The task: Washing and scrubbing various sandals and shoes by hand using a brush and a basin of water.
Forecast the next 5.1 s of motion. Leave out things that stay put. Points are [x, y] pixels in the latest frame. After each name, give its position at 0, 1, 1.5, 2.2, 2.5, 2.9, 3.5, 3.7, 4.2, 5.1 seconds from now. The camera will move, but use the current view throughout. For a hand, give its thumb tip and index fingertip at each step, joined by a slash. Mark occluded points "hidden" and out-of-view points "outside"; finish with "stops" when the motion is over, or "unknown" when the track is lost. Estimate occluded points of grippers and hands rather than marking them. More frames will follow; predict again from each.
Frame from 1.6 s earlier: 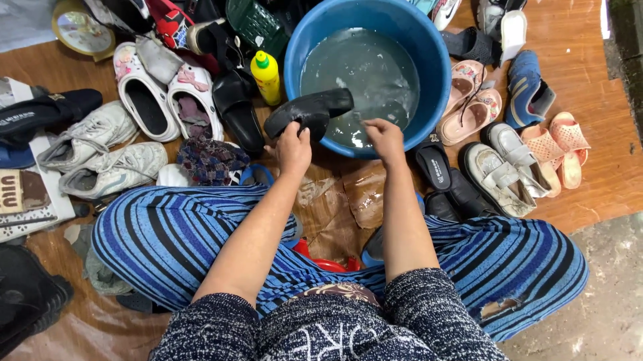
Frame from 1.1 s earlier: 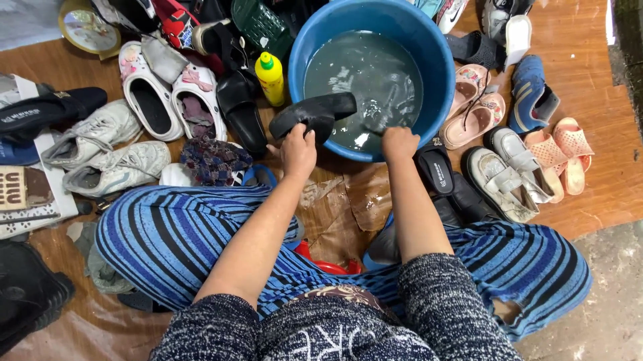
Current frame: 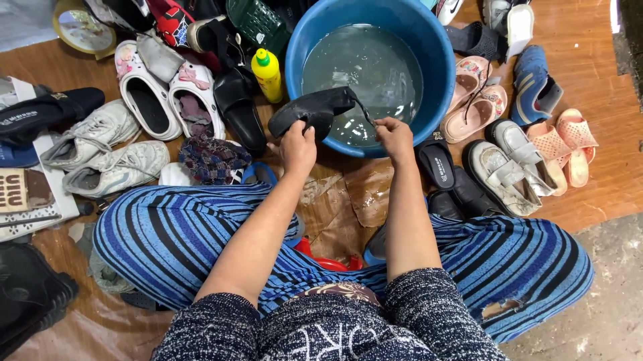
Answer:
black slide sandal: [312, 110] [311, 103] [310, 104] [311, 100] [314, 104] [313, 107] [314, 104] [327, 114] [312, 110] [310, 113]
dark toothbrush: [365, 112] [351, 110] [379, 127] [340, 120] [338, 124] [344, 119] [342, 128] [350, 132] [361, 115] [342, 126]
left hand: [312, 127]/[308, 124] [303, 119]/[297, 120] [310, 123]/[301, 112] [319, 136]/[298, 104] [316, 135]/[295, 101] [308, 125]/[289, 105] [284, 94]/[294, 102] [285, 93]/[299, 108] [294, 100]/[293, 107] [293, 98]/[291, 105]
right hand: [375, 129]/[371, 124] [371, 127]/[366, 120] [387, 135]/[384, 134] [359, 130]/[353, 121] [359, 135]/[352, 129] [363, 135]/[356, 128] [357, 144]/[352, 135] [358, 141]/[356, 131] [373, 135]/[370, 128] [353, 135]/[349, 127]

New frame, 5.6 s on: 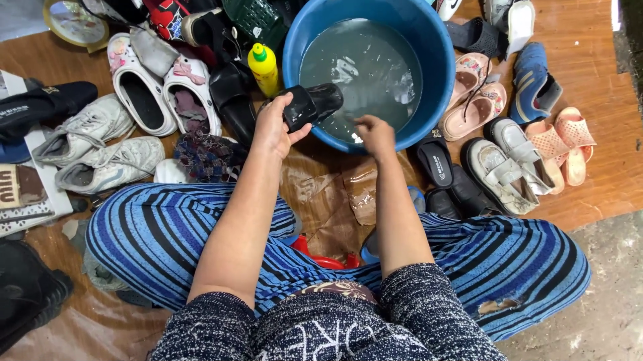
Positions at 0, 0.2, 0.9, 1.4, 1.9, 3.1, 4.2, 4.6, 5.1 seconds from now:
dark toothbrush: [350, 121] [347, 124] [359, 112] [366, 112] [345, 124] [357, 108] [348, 116] stops
left hand: [293, 92]/[289, 98] [298, 91]/[285, 96] [308, 97]/[292, 94] [305, 99]/[290, 96] [296, 96]/[284, 96] [295, 97]/[289, 99] [296, 112]/[293, 104] [294, 118]/[291, 111] [293, 114]/[291, 106]
right hand: [361, 130]/[357, 123] [366, 134]/[358, 132] [374, 129]/[370, 122] [385, 129]/[378, 126] [370, 135]/[364, 136] [368, 127]/[366, 122] [364, 128]/[358, 125] stops

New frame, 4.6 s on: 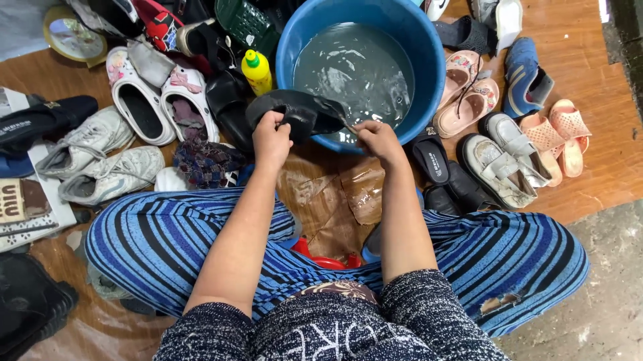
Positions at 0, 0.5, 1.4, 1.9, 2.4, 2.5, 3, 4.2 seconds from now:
black slide sandal: [297, 112] [298, 113] [304, 127] [290, 118] [307, 103] [330, 86] [430, 56] [467, 57]
dark toothbrush: [345, 121] [343, 119] [337, 121] [334, 128] [359, 114] [372, 81] [398, 50] [370, 99]
left hand: [286, 125]/[283, 118] [285, 120]/[283, 112] [324, 144]/[319, 143] [274, 128]/[275, 138] [295, 103]/[286, 114] [317, 82]/[306, 94] [414, 56]/[405, 54] [392, 80]/[390, 77]
right hand: [361, 134]/[355, 129] [360, 135]/[353, 129] [355, 139]/[347, 135] [354, 142]/[346, 138] [371, 129]/[364, 119] [386, 116]/[380, 104] [439, 83]/[452, 66] [499, 57]/[494, 62]

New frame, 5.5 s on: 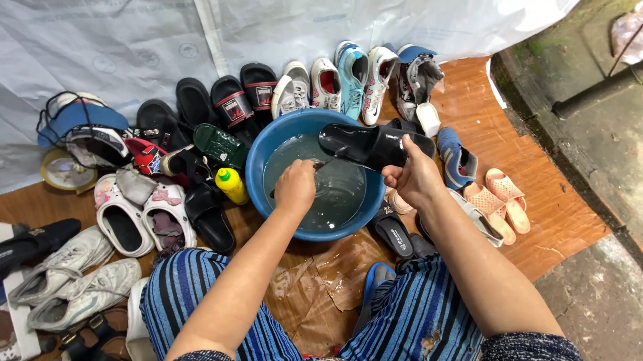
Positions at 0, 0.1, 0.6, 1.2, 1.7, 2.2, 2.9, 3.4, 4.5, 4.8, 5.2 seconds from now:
black slide sandal: [377, 145] [375, 144] [372, 141] [367, 141] [365, 141] [358, 147] [359, 156] [358, 156] [357, 157] [354, 164] [348, 171]
dark toothbrush: [321, 164] [316, 168] [313, 169] [336, 170] [333, 171] [341, 181] [304, 177] [307, 179] [337, 174] [336, 178] [330, 175]
left hand: [311, 170]/[312, 171] [314, 174]/[311, 174] [309, 178]/[310, 173] [321, 184]/[318, 184] [319, 182]/[321, 188] [331, 188]/[332, 193] [304, 186]/[300, 192] [304, 188]/[304, 195] [329, 190]/[327, 195] [328, 189]/[325, 198] [324, 186]/[321, 197]
right hand: [409, 134]/[403, 144] [407, 133]/[402, 145] [407, 131]/[406, 140] [405, 124]/[399, 132] [402, 121]/[397, 129] [387, 127]/[390, 133] [372, 146]/[378, 143] [371, 147]/[374, 144] [386, 132]/[365, 147] [374, 136]/[357, 155] [368, 142]/[351, 163]

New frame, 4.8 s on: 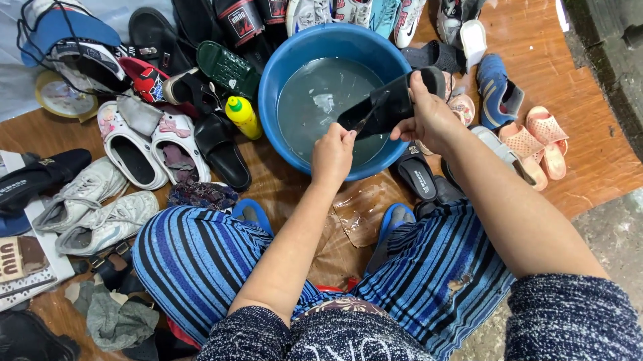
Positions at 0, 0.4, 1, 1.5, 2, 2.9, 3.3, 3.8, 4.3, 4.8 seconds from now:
black slide sandal: [388, 104] [380, 113] [375, 111] [368, 114] [361, 120] [362, 138] [357, 133] [356, 131] [370, 96] [385, 96]
dark toothbrush: [363, 119] [356, 116] [372, 126] [351, 102] [342, 97] [355, 101] [350, 95] [360, 99] [360, 119] [378, 135]
left hand: [353, 132]/[347, 142] [348, 128]/[343, 140] [363, 135]/[354, 143] [362, 133]/[352, 122] [352, 134]/[352, 124] [351, 139]/[353, 127] [348, 136]/[350, 124] [352, 136]/[356, 119] [360, 135]/[352, 114] [368, 142]/[366, 151]
right hand: [420, 69]/[392, 92] [412, 77]/[383, 102] [421, 71]/[384, 98] [413, 74]/[376, 100] [413, 140]/[380, 115] [411, 166]/[380, 135] [402, 147]/[396, 123] [398, 105]/[372, 122] [440, 72]/[388, 89] [462, 69]/[398, 81]

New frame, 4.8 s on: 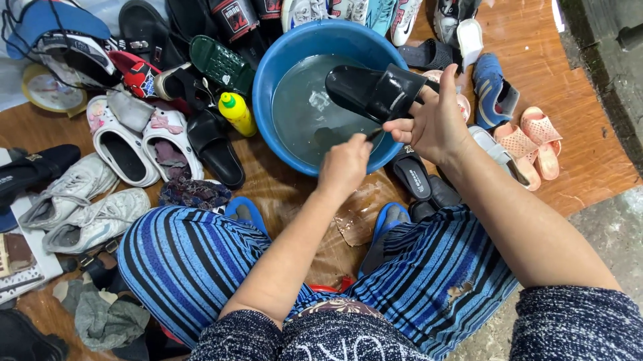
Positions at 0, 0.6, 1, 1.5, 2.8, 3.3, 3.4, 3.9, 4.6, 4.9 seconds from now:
black slide sandal: [382, 94] [377, 98] [393, 96] [393, 97] [390, 93] [388, 92] [386, 94] [388, 102] [392, 105] [385, 112]
dark toothbrush: [375, 133] [343, 115] [321, 139] [338, 110] [380, 134] [380, 138] [376, 129] [368, 109] [377, 114] [374, 127]
left hand: [365, 141]/[363, 150] [339, 129]/[339, 135] [316, 152]/[313, 152] [335, 126]/[334, 122] [365, 155]/[366, 148] [368, 156]/[368, 150] [365, 148]/[365, 145] [352, 129]/[353, 131] [358, 131]/[359, 131] [360, 136]/[361, 140]
right hand: [460, 67]/[395, 79] [442, 68]/[394, 83] [458, 68]/[407, 78] [457, 68]/[405, 79] [470, 65]/[404, 77] [468, 66]/[400, 76] [451, 69]/[395, 80] [428, 75]/[398, 81] [439, 72]/[401, 88] [444, 73]/[401, 89]

